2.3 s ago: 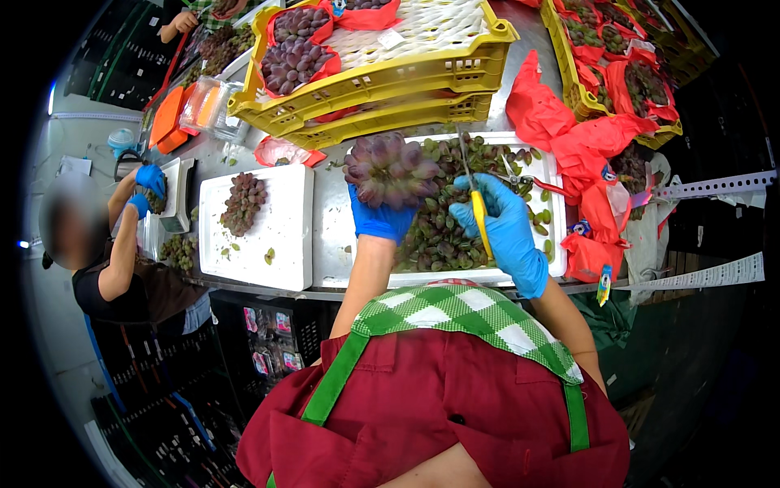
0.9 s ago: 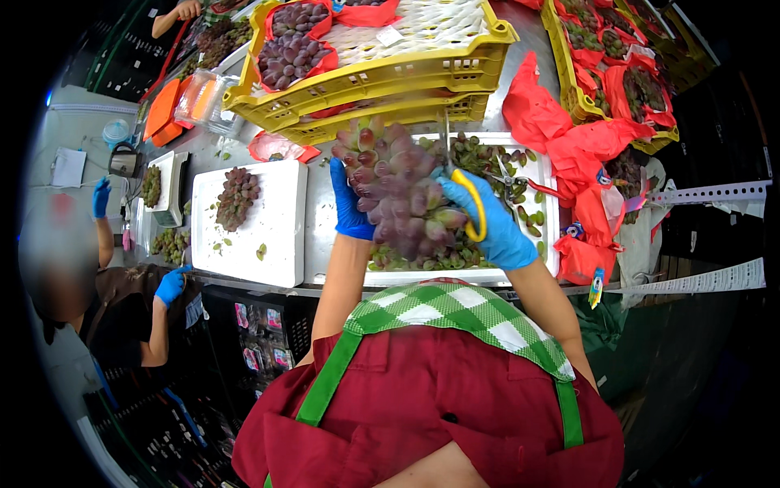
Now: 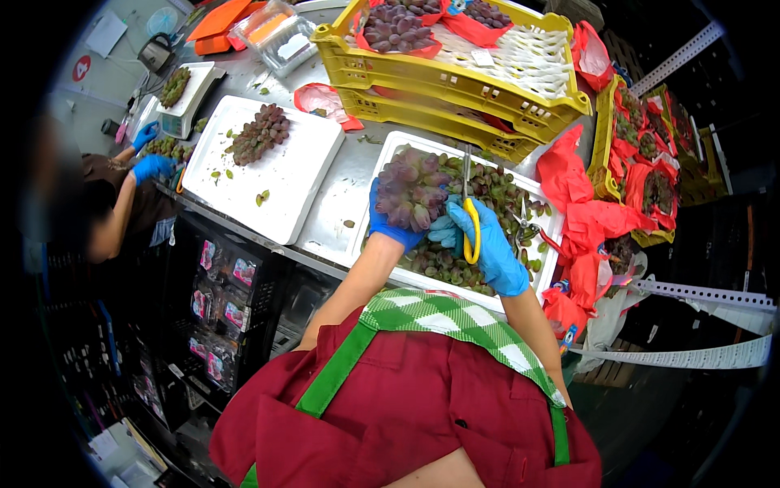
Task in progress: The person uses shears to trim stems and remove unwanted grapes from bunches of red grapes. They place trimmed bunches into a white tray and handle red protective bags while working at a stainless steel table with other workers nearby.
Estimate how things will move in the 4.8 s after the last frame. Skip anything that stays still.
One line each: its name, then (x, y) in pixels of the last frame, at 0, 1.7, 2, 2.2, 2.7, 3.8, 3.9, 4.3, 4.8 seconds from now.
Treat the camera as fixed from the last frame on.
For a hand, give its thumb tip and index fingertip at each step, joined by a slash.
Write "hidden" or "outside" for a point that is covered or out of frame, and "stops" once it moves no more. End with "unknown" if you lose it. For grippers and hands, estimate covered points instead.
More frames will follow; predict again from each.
bunch of red grapes: (412, 189) (272, 187) (261, 182) (260, 182) (261, 187) (261, 185) (262, 183) (296, 140) (317, 135)
yellow and green scissors: (468, 213) (256, 210) (263, 207) (262, 209) (264, 216) (267, 218) (272, 219) (278, 197) (288, 178)
left hand: (403, 172)/(423, 159) (276, 183)/(269, 177) (251, 183)/(253, 164) (257, 172)/(260, 161) (245, 180)/(254, 176) (250, 180)/(259, 175) (250, 176)/(260, 171) (288, 141)/(299, 139) (315, 136)/(326, 135)
right hand: (457, 204)/(443, 202) (240, 210)/(249, 226) (250, 206)/(257, 225) (248, 210)/(256, 226) (249, 214)/(257, 233) (255, 221)/(261, 233) (260, 226)/(263, 233) (264, 189)/(269, 208) (277, 159)/(276, 183)

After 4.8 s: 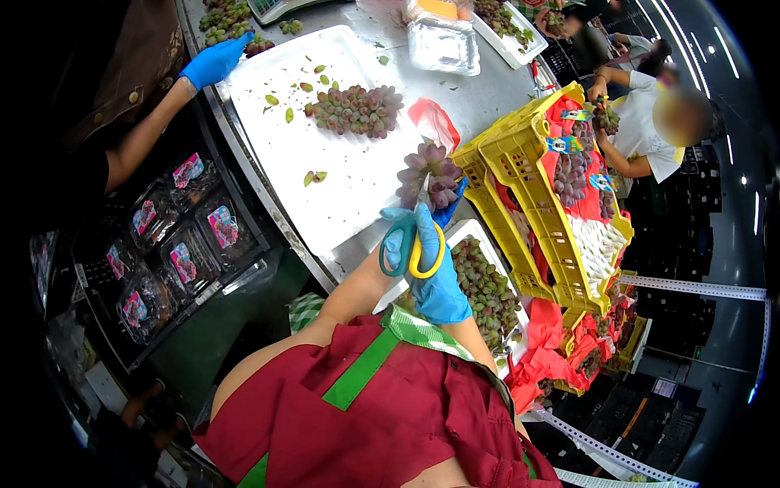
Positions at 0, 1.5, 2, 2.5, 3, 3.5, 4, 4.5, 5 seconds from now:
bunch of red grapes: (429, 177) (410, 240) (436, 279) (484, 329) (474, 323) (479, 301) (463, 301) (470, 303) (473, 302)
yellow and green scissors: (417, 232) (458, 301) (472, 330) (502, 348) (493, 337) (499, 322) (534, 322) (544, 322) (552, 320)
left hand: (425, 176)/(436, 185) (442, 242)/(444, 223) (424, 236)/(469, 226) (509, 297)/(515, 279) (505, 306)/(492, 288) (476, 280)/(494, 281) (467, 298)/(473, 266) (463, 307)/(482, 267) (485, 293)/(497, 269)
right hand: (425, 207)/(387, 215) (458, 290)/(445, 281) (469, 319)/(461, 308) (499, 340)/(506, 322) (492, 329)/(488, 318) (492, 315)/(498, 299) (526, 314)/(552, 297) (534, 318)/(556, 297) (541, 310)/(559, 293)

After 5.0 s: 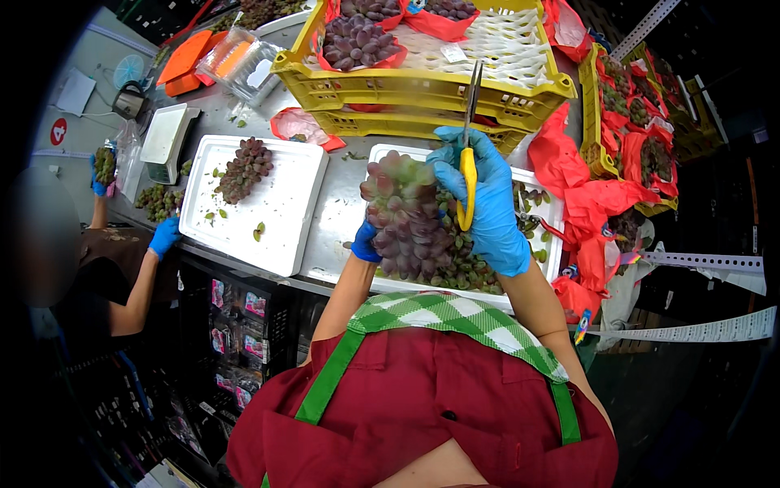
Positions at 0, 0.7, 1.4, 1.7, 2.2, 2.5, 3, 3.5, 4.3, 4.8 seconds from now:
bunch of red grapes: (406, 215) (397, 224) (401, 226) (405, 219) (391, 195) (359, 191) (278, 212) (233, 226) (239, 231) (256, 232)
yellow and green scissors: (468, 165) (469, 188) (476, 197) (488, 197) (492, 236) (487, 252) hidden hidden hidden hidden
left hand: (399, 200)/(408, 167) (383, 198)/(402, 175) (382, 197)/(401, 200) (376, 191)/(412, 183) (370, 180)/(395, 163) (317, 190)/(348, 166) (230, 236)/(257, 204) (209, 244)/(194, 239) (212, 226)/(216, 224) (224, 234)/(234, 226)
right hand: (432, 169)/(443, 134) (508, 184)/(466, 157) (498, 201)/(468, 173) (497, 205)/(491, 182) (484, 242)/(500, 220) (480, 237)/(486, 216) (278, 180)/(259, 204) (232, 198)/(213, 214) (240, 204)/(233, 219) (251, 214)/(241, 223)

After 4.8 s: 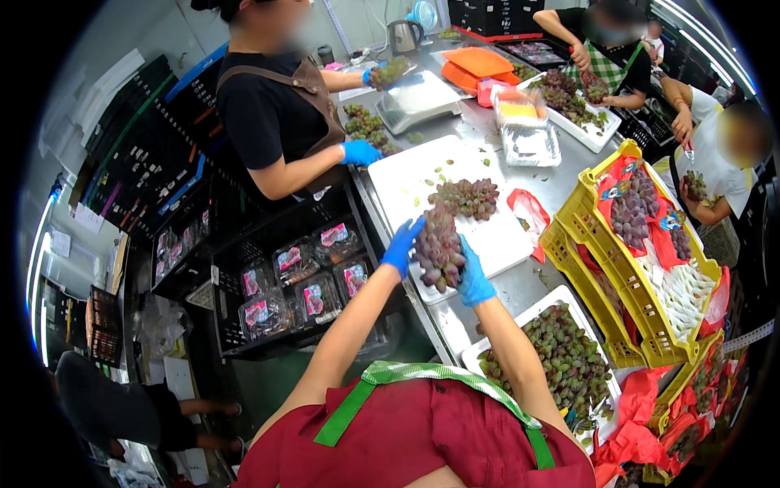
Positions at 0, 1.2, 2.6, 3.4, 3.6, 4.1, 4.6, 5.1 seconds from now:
bunch of red grapes: (439, 248) (550, 366) (563, 398) (559, 407) (559, 401) (580, 399) (598, 419) outside
red protective bag: (631, 447) (671, 429) (605, 371) (616, 367) (623, 365) (632, 375) (642, 421) outside
left hand: (418, 220)/(421, 221) (570, 338)/(581, 351) (582, 358)/(592, 373) (589, 377)/(589, 385) (593, 373)/(595, 363) (614, 378)/(617, 365) (628, 414)/(634, 391) outside/(608, 486)
right hand: (457, 236)/(437, 229) (665, 448)/(681, 445) (584, 401)/(595, 394) (596, 412)/(600, 409) (585, 421)/(591, 418) (606, 407)/(617, 393) (605, 428)/(605, 407) outside

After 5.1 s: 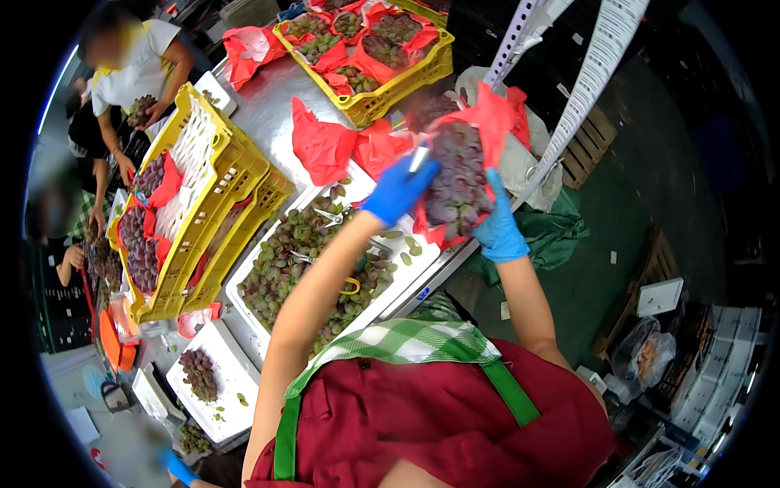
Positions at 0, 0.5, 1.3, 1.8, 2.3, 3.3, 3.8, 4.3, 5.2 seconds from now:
bunch of red grapes: (456, 178) (509, 159) (496, 156) (488, 168) stops
bunch of red grapes: (141, 262) (141, 262) (141, 262) (141, 262) (158, 242) (239, 287) (295, 311) (333, 265) (245, 303)
red protective bag: (485, 128) (505, 135) (478, 209) (444, 227) stops
red protective bag: (161, 251) (161, 251) (161, 251) (161, 251) (160, 259) (177, 245) (210, 287) (266, 116) (272, 132)
left hand: (433, 168)/(432, 158) (502, 148)/(501, 145) (347, 257)/(338, 233) (266, 317)/(252, 306) (183, 290)/(164, 287) (199, 291)/(153, 280) (184, 282)/(170, 274) (311, 150)/(294, 126) (241, 284)/(237, 270)
right hand: (490, 172)/(456, 166) (522, 147)/(514, 142) (494, 164)/(510, 148) (151, 268)/(130, 230) (144, 258)/(142, 244) (197, 217)/(184, 224) (303, 280)/(286, 296) (348, 236)/(332, 251) (278, 263)/(270, 242)

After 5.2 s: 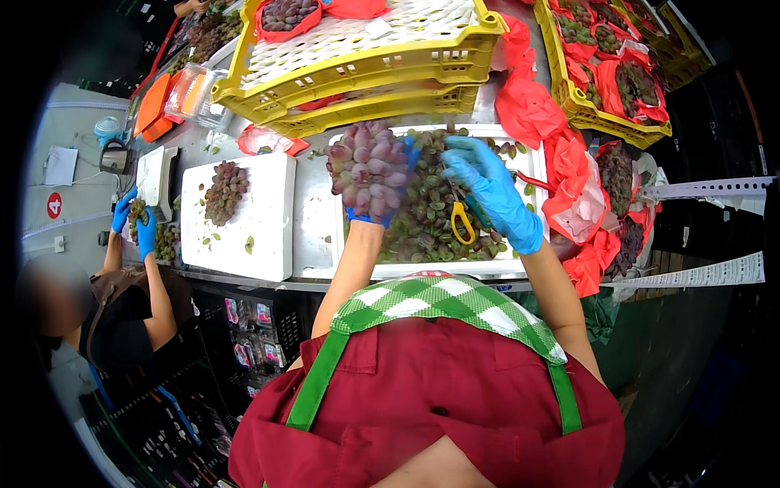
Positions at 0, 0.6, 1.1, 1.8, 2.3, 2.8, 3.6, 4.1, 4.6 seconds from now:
yellow and green scissors: (463, 213) (463, 213) (463, 213) (463, 213) (463, 213) (463, 213) (429, 176) (436, 173) (386, 185)
bunch of red grapes: (368, 168) (356, 170) (339, 171) (346, 173) (346, 176) (337, 179) (360, 178) (346, 184) (344, 174)
red-handled metal pruning shears: (519, 177) (519, 177) (435, 179) (408, 188) (418, 200) (514, 175) (491, 180) stops
left hand: (386, 150)/(386, 133) (398, 151)/(378, 130) (318, 155)/(328, 145) (306, 165)/(332, 135) (297, 174)/(332, 136) (293, 175)/(327, 137) (308, 177)/(330, 163) (301, 171)/(338, 140) (309, 184)/(323, 167)
right hand: (454, 167)/(450, 140) (504, 211)/(526, 165) (467, 194)/(446, 148) (436, 210)/(426, 169) (429, 212)/(423, 181) (504, 187)/(523, 158) (419, 187)/(426, 140) (415, 180)/(426, 132) (384, 197)/(389, 155)

